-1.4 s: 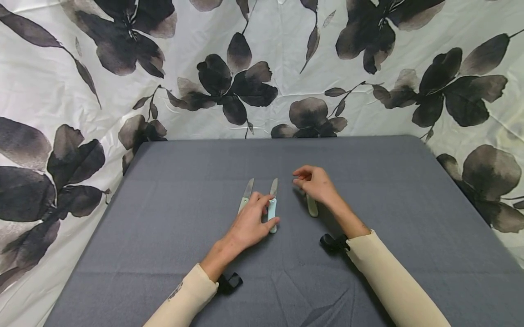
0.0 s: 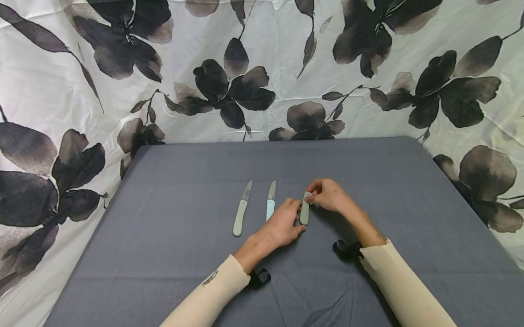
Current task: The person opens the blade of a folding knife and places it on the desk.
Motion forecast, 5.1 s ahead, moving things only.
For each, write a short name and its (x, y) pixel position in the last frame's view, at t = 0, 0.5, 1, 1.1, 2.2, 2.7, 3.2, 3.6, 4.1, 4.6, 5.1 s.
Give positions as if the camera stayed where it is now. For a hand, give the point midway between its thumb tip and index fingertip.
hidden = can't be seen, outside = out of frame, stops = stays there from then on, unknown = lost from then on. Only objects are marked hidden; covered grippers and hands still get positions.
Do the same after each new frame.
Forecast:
pale green folding knife: (305, 209) (304, 209) (299, 203) (299, 203) (294, 201) (293, 202) (288, 197) (287, 198) (285, 199) (284, 201) (282, 207)
left hand: (311, 217) (310, 214) (307, 210) (307, 209) (299, 200) (296, 201) (292, 197) (291, 197) (288, 200) (288, 203) (284, 210)
right hand: (313, 195) (311, 196) (308, 193) (307, 193) (303, 192) (304, 193) (304, 196) (305, 196) (306, 197) (306, 198) (306, 203)

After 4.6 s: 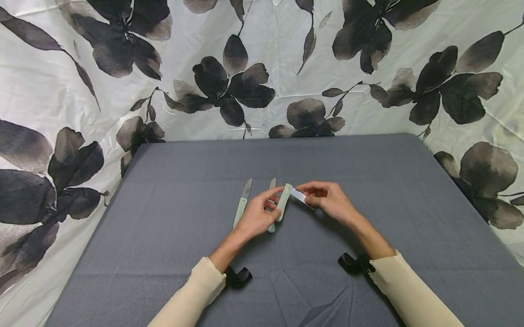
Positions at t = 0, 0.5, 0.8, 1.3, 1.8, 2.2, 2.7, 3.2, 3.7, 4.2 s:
pale green folding knife: (285, 197) (283, 203) (283, 205) (284, 204) (283, 203) (283, 209) (285, 214) (300, 210) (303, 204) (303, 209)
left hand: (288, 199) (285, 206) (286, 208) (285, 209) (283, 208) (282, 211) (284, 216) (302, 221) (308, 217) (312, 220)
right hand: (307, 194) (307, 200) (308, 200) (308, 200) (307, 198) (306, 200) (307, 203) (318, 183) (318, 174) (313, 181)

